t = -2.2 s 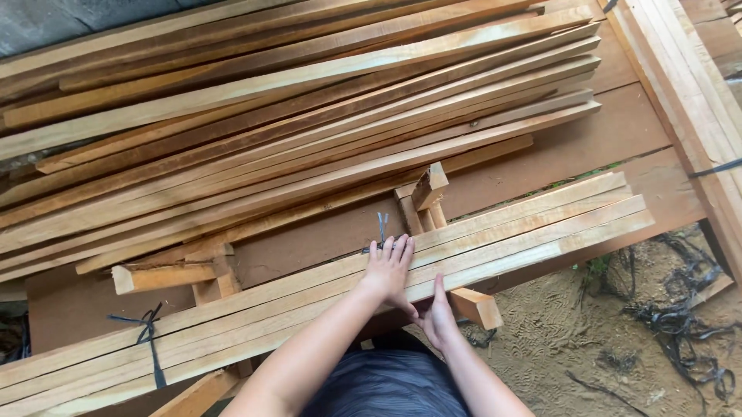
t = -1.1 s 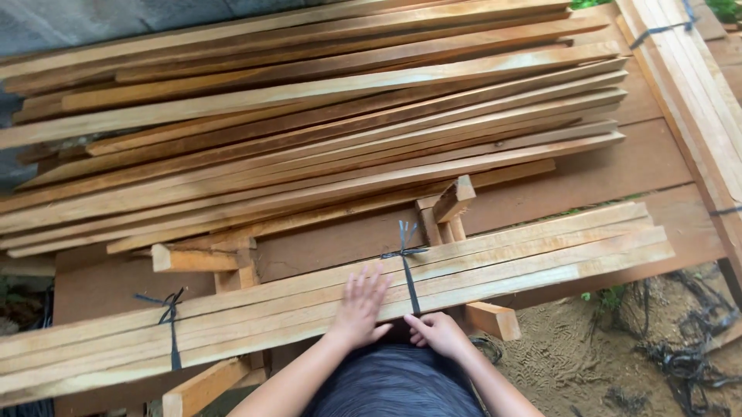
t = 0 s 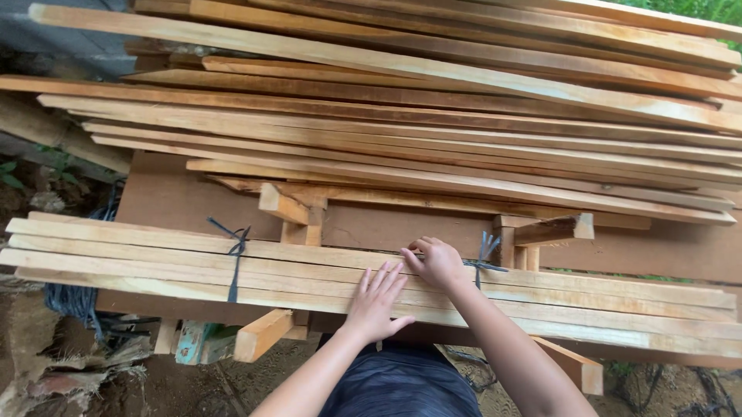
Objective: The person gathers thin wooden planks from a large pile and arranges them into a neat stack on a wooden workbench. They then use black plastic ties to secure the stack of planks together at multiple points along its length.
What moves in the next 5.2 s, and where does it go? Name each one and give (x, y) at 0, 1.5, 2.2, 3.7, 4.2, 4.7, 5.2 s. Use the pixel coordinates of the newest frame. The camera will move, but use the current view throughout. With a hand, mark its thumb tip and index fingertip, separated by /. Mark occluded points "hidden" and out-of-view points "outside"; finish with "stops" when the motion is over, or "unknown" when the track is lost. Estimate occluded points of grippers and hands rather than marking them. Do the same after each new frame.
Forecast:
tied bundle of pale wooden planks: (354, 284) (323, 281) (338, 274) (359, 283) (421, 308) (660, 402) outside
left hand: (412, 321)/(402, 276) (191, 272)/(203, 285) (179, 296)/(206, 288) (298, 289)/(309, 287) (331, 324)/(337, 300) (562, 386)/(531, 325) outside
right hand: (404, 253)/(410, 250) (217, 255)/(251, 244) (252, 248)/(260, 225) (420, 272)/(436, 250) (519, 294)/(534, 246) outside outside

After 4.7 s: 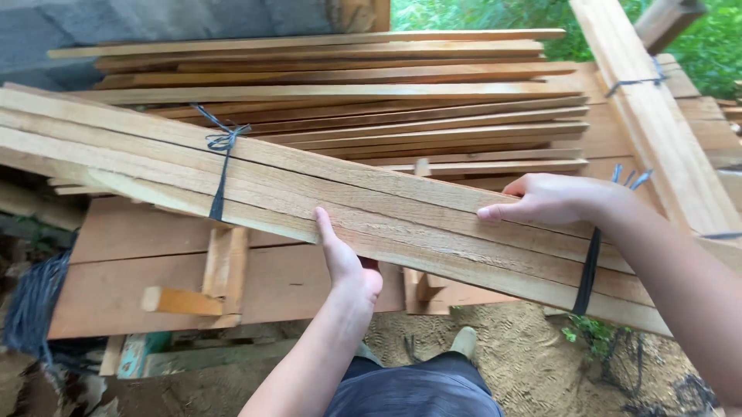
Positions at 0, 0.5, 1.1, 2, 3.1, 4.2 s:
tied bundle of pale wooden planks: (400, 220) (612, 240) (700, 248) (664, 171) (644, 150) (654, 150)
left hand: (313, 210)/(334, 206) (556, 199)/(547, 208) (668, 204)/(636, 223) (658, 134)/(629, 152) (639, 124)/(616, 138) (657, 206)/(631, 215)
right hand: (480, 214)/(506, 209) (703, 280)/(702, 288) outside (730, 214)/(704, 232) (697, 191)/(680, 208) (698, 204)/(687, 209)

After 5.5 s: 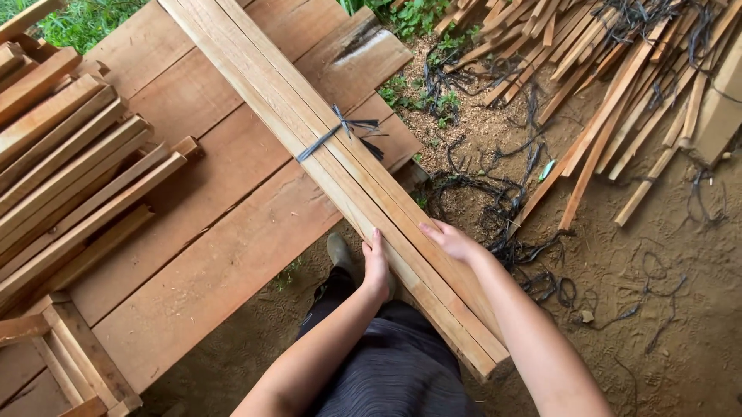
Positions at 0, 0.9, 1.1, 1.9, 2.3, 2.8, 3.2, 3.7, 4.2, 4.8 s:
tied bundle of pale wooden planks: (261, 66) (276, 75) (272, 75) (278, 82) (260, 69) (268, 84) (270, 78) (272, 87) (292, 67) (292, 67)
left hand: (375, 229)/(369, 236) (400, 234)/(390, 231) (401, 240)/(388, 239) (382, 231)/(394, 235) (358, 218)/(346, 224) (286, 130)/(289, 141) (285, 120)/(286, 125) (293, 119)/(285, 129) (303, 160)/(270, 145) (211, 230)/(176, 218)
right hand: (420, 224)/(433, 218) (441, 216)/(445, 208) (441, 221)/(444, 210) (432, 223)/(427, 225) (433, 197)/(440, 194) (329, 137)/(352, 124) (324, 123)/(332, 125) (313, 114)/(339, 110) (330, 163)/(338, 127) (290, 203)/(297, 166)

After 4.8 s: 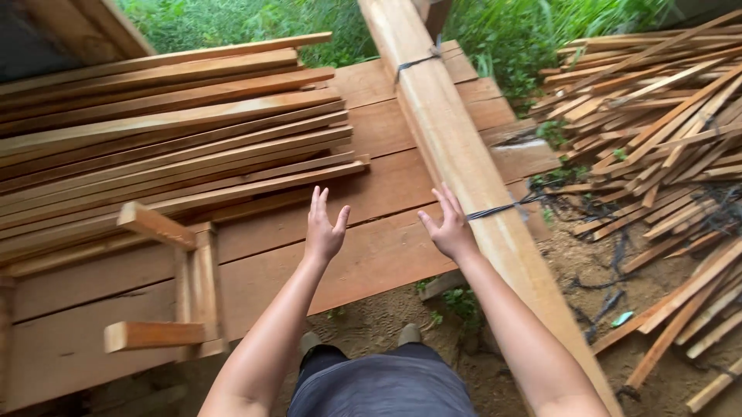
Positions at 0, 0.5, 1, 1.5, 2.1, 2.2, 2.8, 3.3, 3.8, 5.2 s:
left hand: (348, 209)/(324, 190) (238, 222)/(220, 201) (174, 215)/(160, 193) (35, 247)/(26, 228) (13, 277)/(10, 262) (20, 278)/(17, 263) (64, 283)/(65, 271) (49, 221)/(38, 205) (42, 195)/(37, 189) (51, 173)/(41, 154)
right hand: (420, 216)/(435, 191) (277, 233)/(294, 207) (225, 221)/(239, 195) (85, 223)/(98, 196) (39, 269)/(65, 244) (45, 272)/(70, 248) (96, 260)/(120, 244) (99, 197)/(101, 183) (91, 172)/(111, 160) (103, 147)/(106, 130)

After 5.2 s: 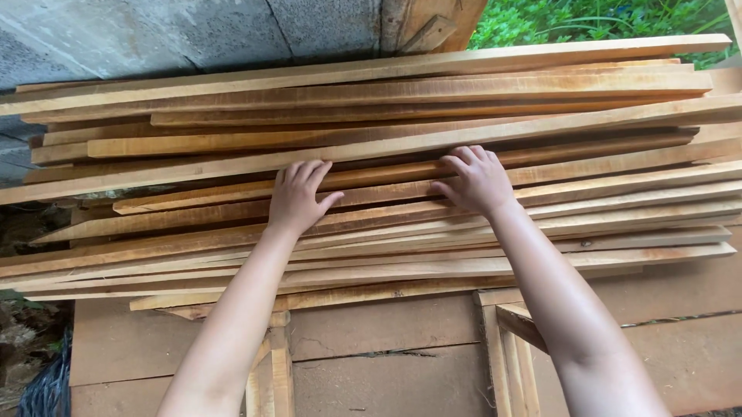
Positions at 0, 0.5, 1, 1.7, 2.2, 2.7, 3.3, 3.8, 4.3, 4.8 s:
thin orange wooden plank: (400, 174) (399, 179) (398, 194) (410, 280) (383, 381) (386, 353) (385, 358) (386, 409) (376, 415) (378, 410)
left hand: (342, 196)/(326, 163) (336, 215)/(319, 179) (324, 216)/(324, 192) (318, 312)/(319, 284) outside/(295, 389) (331, 387)/(315, 369) (352, 382)/(334, 351) outside/(330, 407) outside/(326, 412) outside/(340, 399)
right hand: (436, 183)/(445, 159) (435, 203)/(449, 164) (440, 205)/(446, 182) (461, 300)/(467, 270) outside/(451, 362) (412, 382)/(425, 342) (396, 377)/(406, 347) outside/(403, 401) outside/(398, 408) outside/(419, 400)

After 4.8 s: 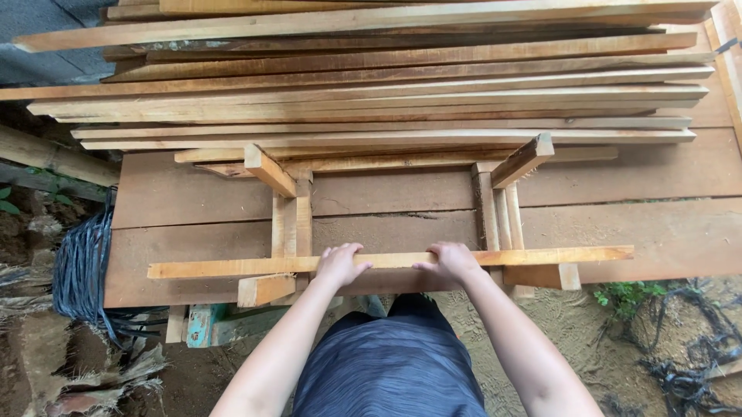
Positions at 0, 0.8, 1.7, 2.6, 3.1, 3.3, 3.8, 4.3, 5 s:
left hand: (371, 266)/(360, 248) (375, 276)/(365, 258) (371, 275)/(368, 258) (365, 273)/(361, 258) (365, 273)/(356, 256) (370, 276)/(356, 260) (367, 275)/(358, 256) (375, 270)/(355, 256) (378, 268)/(362, 262)
right hand: (413, 266)/(429, 252) (413, 270)/(432, 259) (411, 271)/(428, 259) (402, 269)/(417, 255) (404, 271)/(419, 255) (396, 274)/(414, 257) (393, 270)/(409, 256) (391, 270)/(412, 259) (399, 249)/(410, 249)

